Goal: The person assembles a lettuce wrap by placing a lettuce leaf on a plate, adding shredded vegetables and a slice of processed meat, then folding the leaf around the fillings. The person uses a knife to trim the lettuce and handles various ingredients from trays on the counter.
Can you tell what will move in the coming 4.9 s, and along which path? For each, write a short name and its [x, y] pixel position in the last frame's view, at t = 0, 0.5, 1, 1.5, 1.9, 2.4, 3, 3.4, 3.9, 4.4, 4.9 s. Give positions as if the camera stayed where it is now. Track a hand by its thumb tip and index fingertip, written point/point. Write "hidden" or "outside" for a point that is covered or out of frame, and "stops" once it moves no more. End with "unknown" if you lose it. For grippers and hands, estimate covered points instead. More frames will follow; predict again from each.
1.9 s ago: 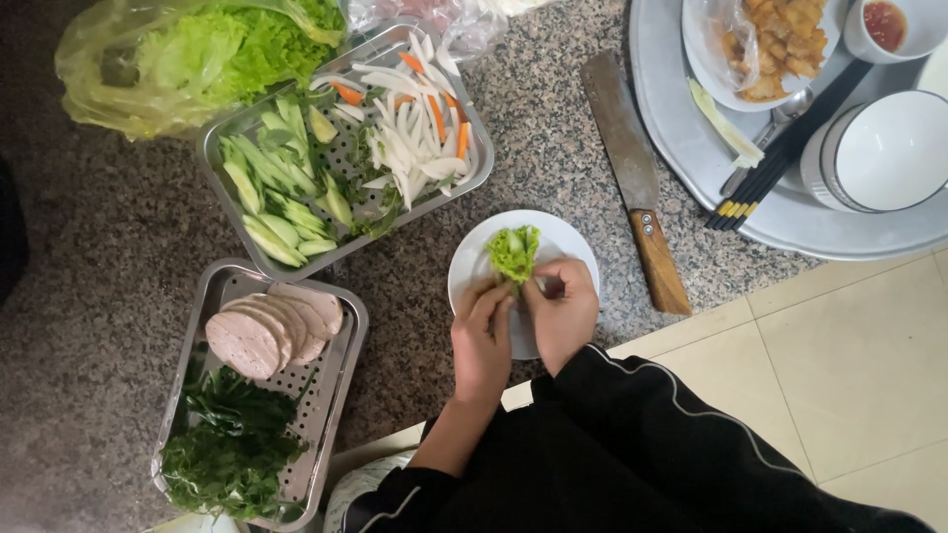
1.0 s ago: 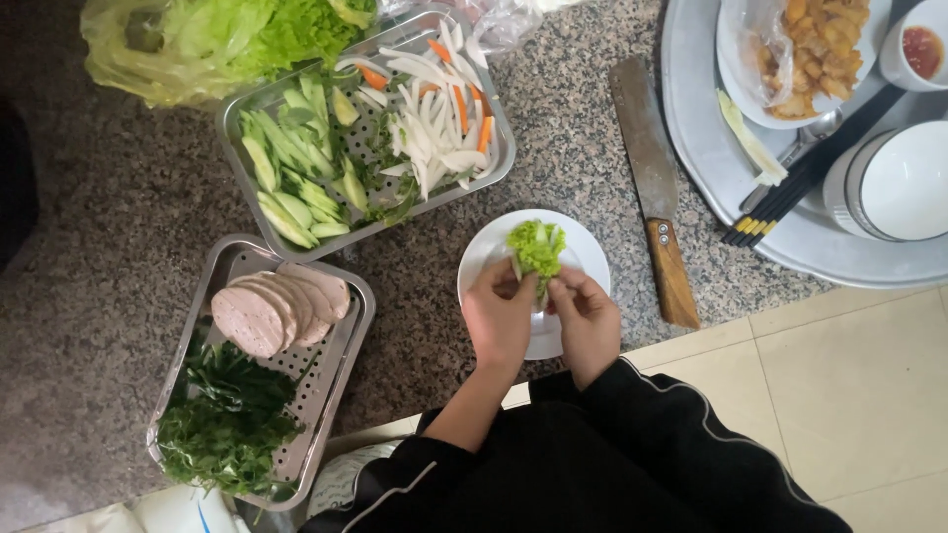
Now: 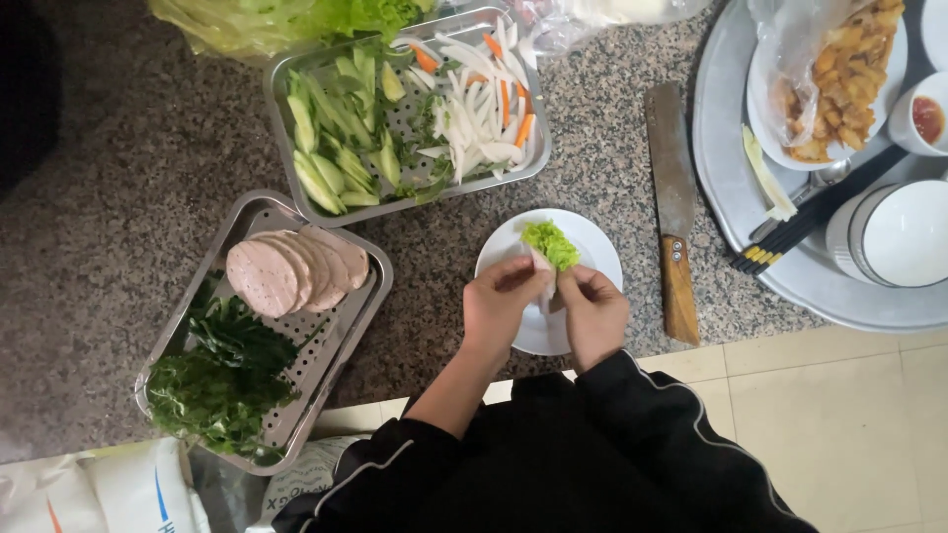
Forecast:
lettuce and meat slice wrap: [548, 256] [547, 260] [564, 292] [591, 296] [578, 320] [577, 319] [610, 320] [592, 319] [579, 313] [577, 304] [579, 300]
left hand: [550, 274]/[531, 261] [558, 290]/[543, 247] [557, 329]/[546, 301] [314, 336]/[320, 313] [219, 305]/[220, 319] [98, 388]/[104, 359] [155, 358]/[150, 328] [200, 326]/[205, 326] [204, 342]/[200, 341] [166, 356]/[174, 346] [41, 432]/[65, 400]
right hand: [560, 273]/[561, 270] [563, 295]/[565, 279] [579, 324]/[591, 311] [592, 320]/[622, 311] [578, 347]/[610, 350] [577, 348]/[609, 347] [610, 349]/[643, 346] [593, 346]/[628, 344] [581, 342]/[614, 336] [579, 332]/[612, 326] [583, 327]/[615, 319]

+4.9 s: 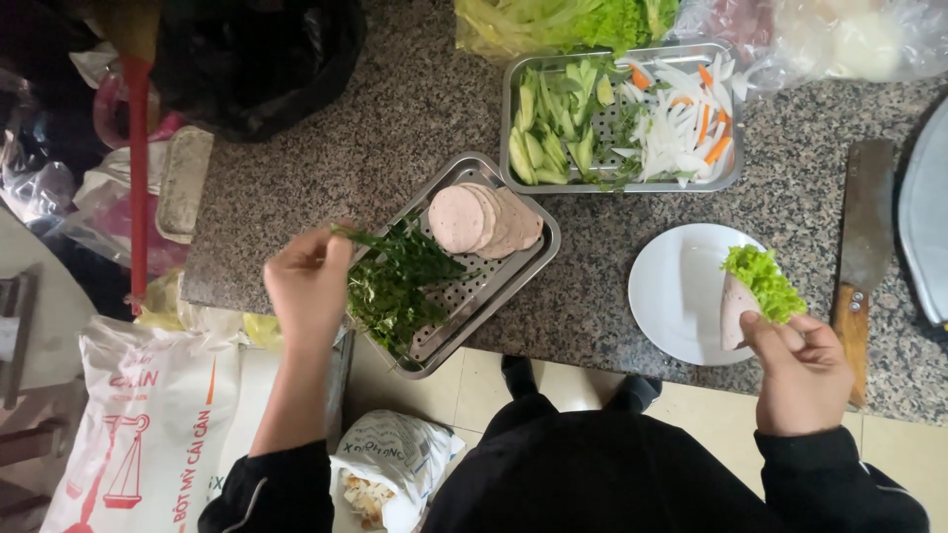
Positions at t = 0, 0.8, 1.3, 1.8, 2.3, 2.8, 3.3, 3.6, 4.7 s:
lettuce and meat slice wrap: [755, 295] [752, 284] [757, 282] [753, 282] [752, 285] [752, 284] [731, 276] [677, 265] [393, 235]
long green onion strand: [360, 238] [384, 244] [306, 228] [289, 236] [197, 201] [402, 260] [429, 258] [425, 255] hidden
left hand: [338, 244]/[356, 229] [354, 240]/[363, 229] [235, 212]/[242, 208] [210, 207]/[216, 197] [7, 137]/[21, 133] [383, 244]/[392, 242] [419, 267]/[423, 249] [418, 268]/[428, 256] [388, 266]/[384, 252]
right hand: [753, 321]/[791, 320] [751, 310]/[790, 309] [756, 310]/[795, 310] [748, 311]/[788, 311] [748, 312]/[788, 310] [747, 310]/[786, 308] [726, 297]/[758, 288] [677, 288]/[707, 287] [397, 244]/[413, 233]

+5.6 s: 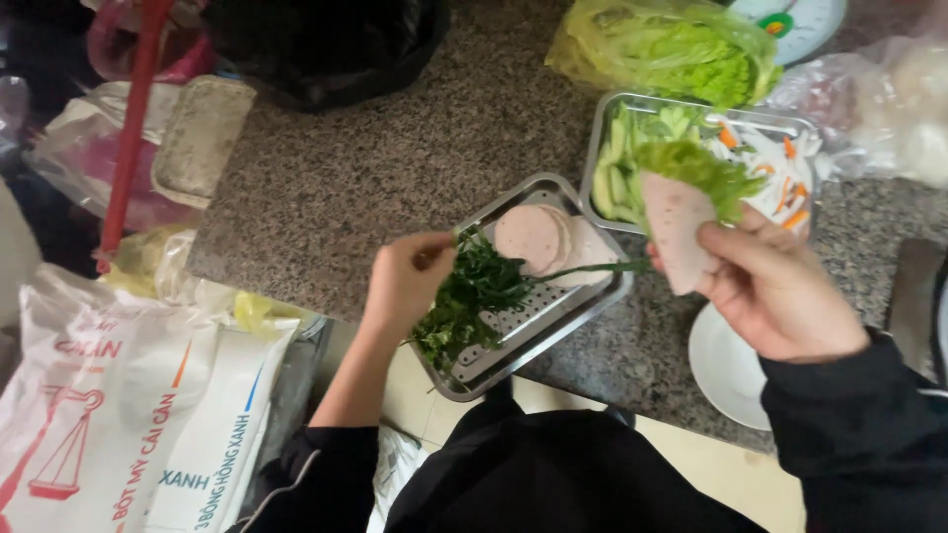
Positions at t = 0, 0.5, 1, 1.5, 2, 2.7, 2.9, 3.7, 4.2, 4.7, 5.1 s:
lettuce and meat slice wrap: [689, 207] outside [944, 368] [805, 352] [750, 344] [761, 349] [759, 344] [755, 339] [773, 340] [765, 345] [755, 349]
long green onion strand: [585, 269] [839, 352] [811, 373] [752, 354] [793, 360] [804, 363] [805, 363] [796, 361] [779, 360] [783, 364] [801, 363]
left hand: [450, 256]/[454, 240] [795, 379]/[808, 359] [757, 361]/[744, 354] [720, 352]/[707, 349] [710, 374]/[697, 369] [784, 350]/[787, 354] [774, 351]/[787, 358] [775, 366]/[798, 357] [780, 357]/[802, 354] [769, 361]/[785, 354] [754, 357]/[728, 352]
right hand: [706, 236]/[681, 216] outside [938, 381]/outside [815, 381]/[835, 378] [756, 367]/[771, 361] [754, 374]/[769, 367] [758, 384]/[769, 364] [779, 371]/[795, 367] [777, 363]/[781, 367] [800, 372]/[799, 370] [819, 364]/[819, 369]

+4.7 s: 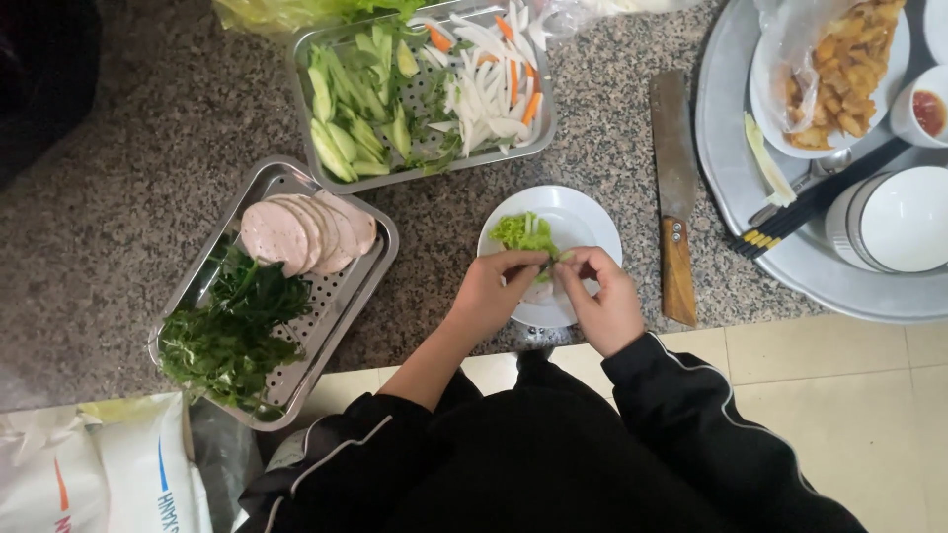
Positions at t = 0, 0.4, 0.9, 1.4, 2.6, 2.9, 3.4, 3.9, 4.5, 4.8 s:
long green onion strand: [550, 262] [564, 255] [571, 258] stops
left hand: [530, 267]/[545, 253] [499, 276]/[495, 273] [470, 287]/[464, 273] [513, 270]/[510, 288] [523, 284]/[504, 281] [517, 279]/[502, 277] [516, 283]/[510, 275] [510, 274]/[481, 257] [517, 278]/[522, 262] [513, 271]/[527, 262]
right hand: [561, 265]/[562, 263] [582, 248]/[586, 252] [565, 278]/[579, 268] [543, 268]/[554, 275] [534, 282]/[549, 273] [539, 271]/[544, 266] [521, 272]/[545, 261] [536, 265]/[543, 258] [539, 268]/[545, 264] [539, 274]/[538, 264]

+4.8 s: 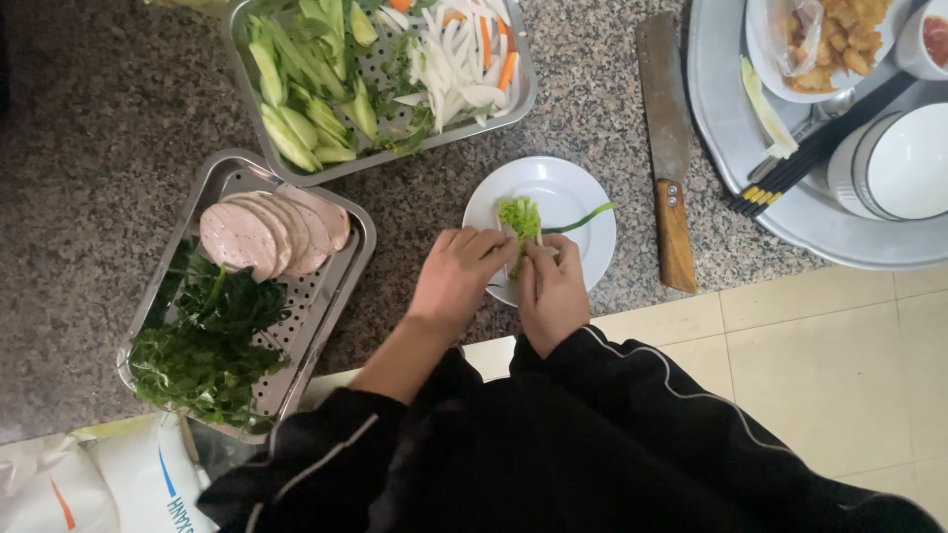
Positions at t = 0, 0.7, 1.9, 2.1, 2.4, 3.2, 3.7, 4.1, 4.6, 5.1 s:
lettuce and meat slice wrap: [518, 231] [518, 260] [521, 258] [524, 255] [524, 256] [510, 253] [516, 259] [515, 252] [509, 253] [508, 244]
long green onion strand: [567, 228] [567, 228] [567, 228] [567, 228] [564, 225] [502, 256] [493, 250] [495, 254] [509, 247] [515, 241]
left hand: [501, 256]/[515, 245] [527, 221]/[519, 233] [518, 228]/[506, 245] [516, 224]/[503, 247] [504, 220]/[501, 249] [531, 234]/[515, 222] [530, 240]/[511, 222] [508, 237]/[511, 241] [491, 233]/[504, 240] [496, 251]/[504, 250]
right hand: [529, 257]/[527, 245] [528, 258]/[524, 248] [668, 107]/[669, 119] [602, 208]/[617, 178] [608, 217]/[613, 213] [489, 281]/[489, 276] [459, 272]/[450, 256] [492, 273]/[481, 266] [529, 227]/[531, 224] [524, 225]/[520, 214]

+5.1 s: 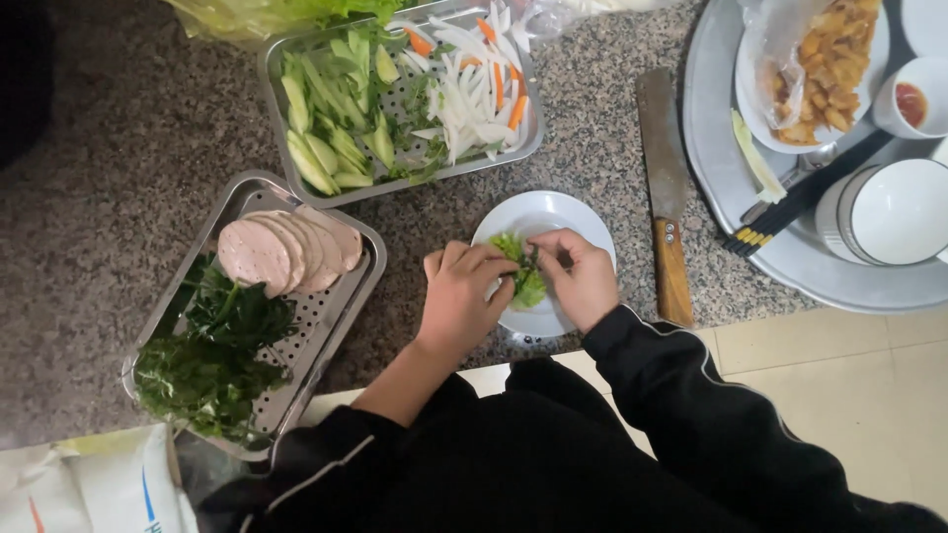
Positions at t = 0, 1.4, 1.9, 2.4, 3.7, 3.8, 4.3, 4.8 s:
lettuce and meat slice wrap: [518, 269] [522, 285] [511, 281] [511, 281] [522, 291] stops
long green onion strand: [526, 266] [515, 281] [512, 281] [511, 280] [518, 279] [520, 281] [525, 284] [523, 288]
left hand: [507, 275]/[514, 274] [511, 290]/[511, 269] [505, 284]/[501, 282] [498, 284]/[499, 278] [504, 283]/[509, 279] [504, 286]/[509, 281] [510, 293]/[513, 289] [506, 294]/[513, 291]
right hand: [534, 252]/[530, 242] [526, 267]/[529, 261] [528, 279]/[523, 268] [523, 275]/[521, 267] [541, 286]/[515, 250] [550, 284]/[530, 254] [535, 291]/[539, 285] [540, 297]/[543, 290]

